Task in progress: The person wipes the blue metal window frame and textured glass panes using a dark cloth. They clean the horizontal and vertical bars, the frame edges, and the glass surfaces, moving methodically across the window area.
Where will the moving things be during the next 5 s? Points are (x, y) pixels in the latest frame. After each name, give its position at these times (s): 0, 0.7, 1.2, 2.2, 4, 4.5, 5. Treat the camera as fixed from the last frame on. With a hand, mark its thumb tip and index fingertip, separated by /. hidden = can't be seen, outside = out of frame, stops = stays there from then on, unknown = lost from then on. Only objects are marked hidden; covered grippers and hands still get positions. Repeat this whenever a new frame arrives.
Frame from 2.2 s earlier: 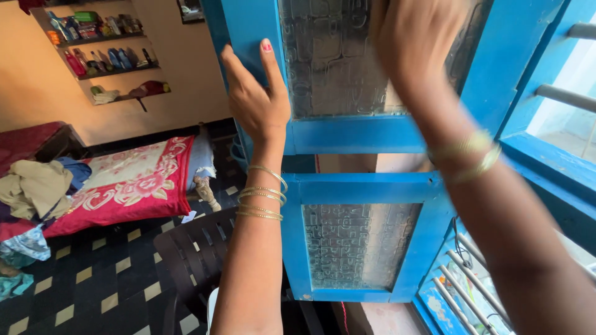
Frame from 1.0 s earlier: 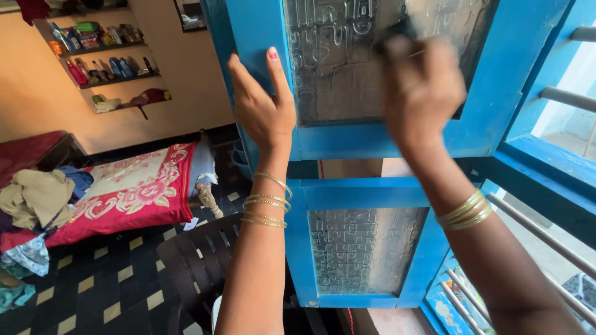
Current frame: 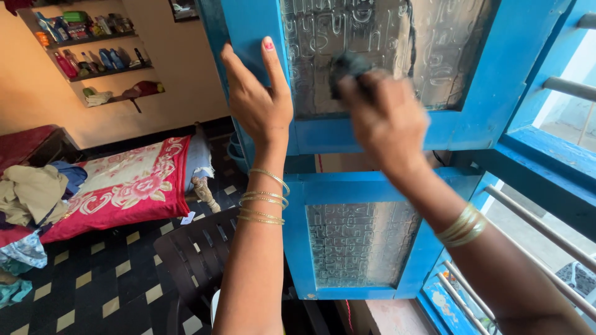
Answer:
dark cloth: (350, 73) (448, 52) (443, 69) hidden hidden outside (316, 108)
left hand: (267, 45)/(233, 38) (268, 45)/(234, 40) (268, 46)/(234, 40) (271, 56)/(238, 44) (289, 67)/(231, 41) (262, 80)/(250, 67) (258, 84)/(266, 91)
right hand: (367, 79)/(364, 68) (444, 74)/(440, 42) (449, 89)/(442, 60) unknown

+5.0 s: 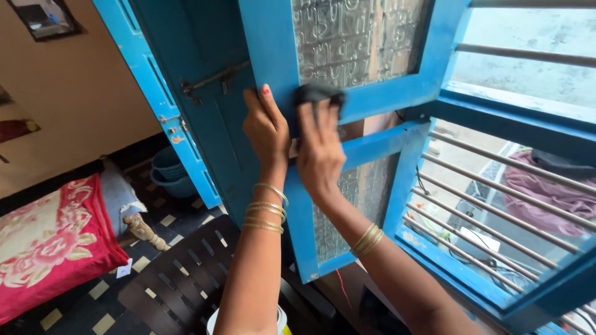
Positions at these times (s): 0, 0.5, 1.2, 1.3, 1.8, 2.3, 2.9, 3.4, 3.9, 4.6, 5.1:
dark cloth: (317, 99) (403, 105) (400, 116) (360, 122) (409, 126) (308, 151) (319, 153) (423, 129) (413, 189) (380, 254) (324, 280)
left hand: (265, 87)/(266, 93) (265, 91)/(266, 99) (262, 96)/(265, 101) (260, 96)/(263, 99) (254, 98)/(258, 100) (262, 108)/(262, 112) (278, 157)/(279, 166) (273, 162)/(279, 168) (272, 167)/(275, 170) (279, 166)/(280, 166) (276, 165)/(279, 165)
right hand: (319, 131)/(315, 105) (396, 104)/(423, 90) (403, 107)/(417, 96) (357, 120)/(372, 106) (410, 141)/(407, 123) (315, 176)/(304, 162) (325, 179)/(316, 158) (416, 151)/(422, 130) (390, 197)/(412, 183) (366, 251)/(374, 243) (334, 269)/(342, 258)

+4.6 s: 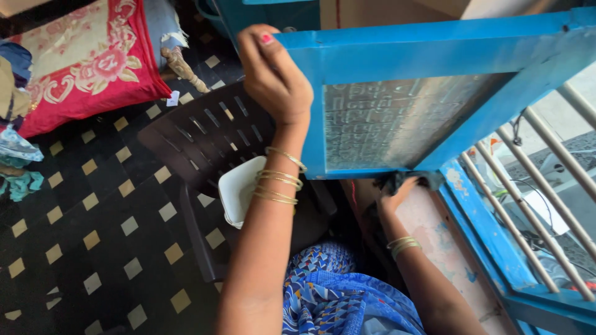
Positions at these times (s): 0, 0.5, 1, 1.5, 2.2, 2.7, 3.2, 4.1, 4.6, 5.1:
dark cloth: (408, 181) (336, 181) (319, 173) (355, 154) (342, 154) (339, 161) (349, 94) (401, 100) (346, 94) (372, 165)
left hand: (262, 35)/(274, 34) (263, 31)/(275, 32) (260, 34)/(273, 34) (253, 34)/(266, 34) (249, 29)/(262, 31) (247, 29)/(259, 30) (237, 27)/(249, 25) (238, 28)/(251, 27) (240, 28)/(255, 29) (244, 30)/(258, 31)
right hand: (393, 172)/(409, 166) (351, 175)/(364, 168) (319, 175)/(329, 170) (381, 141)/(405, 138) (344, 155)/(352, 144) (320, 173)/(325, 158) (323, 117)/(332, 106) (399, 99)/(411, 78) (338, 112)/(334, 95) (369, 164)/(375, 147)

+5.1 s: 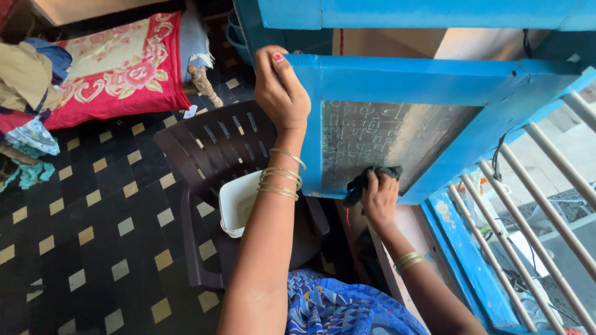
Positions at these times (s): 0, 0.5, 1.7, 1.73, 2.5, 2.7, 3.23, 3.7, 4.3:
dark cloth: (371, 181) (382, 154) (390, 142) (388, 141) (404, 148) (411, 117) (342, 168) (382, 127) (372, 152)
right hand: (368, 180)/(374, 164) (386, 158)/(404, 134) (397, 135)/(410, 123) (399, 133)/(412, 121) (414, 144)/(428, 131) (412, 114)/(431, 102) (335, 181)/(324, 168) (367, 141)/(364, 129) (361, 144)/(368, 136)

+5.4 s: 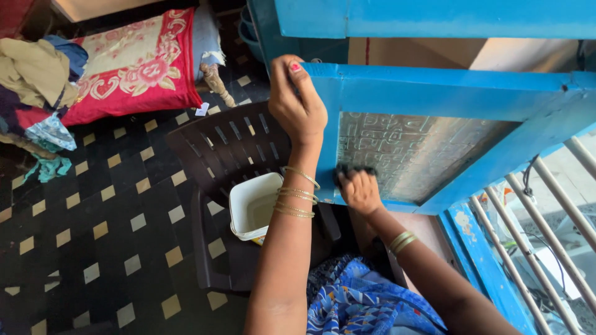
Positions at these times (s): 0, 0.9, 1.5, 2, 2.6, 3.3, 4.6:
dark cloth: (354, 173) (336, 203) (468, 183) (443, 80) (537, 108) (388, 74) (449, 28)
left hand: (292, 62)/(302, 65) (289, 61)/(299, 63) (299, 59)/(307, 62) (292, 60)/(301, 65) (295, 60)/(304, 69) (225, 37)/(253, 17) outside
right hand: (341, 179)/(341, 170) (340, 211)/(332, 200) (495, 180)/(499, 172) (400, 69)/(419, 47) (541, 86)/(560, 74) (377, 87)/(369, 68) outside

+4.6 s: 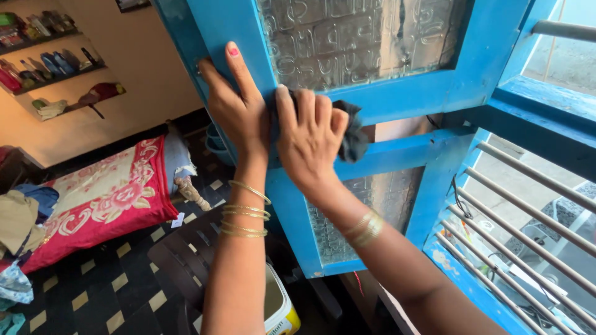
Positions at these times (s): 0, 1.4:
dark cloth: (341, 128) (368, 106)
right hand: (307, 102)/(298, 81) (372, 73)/(380, 66)

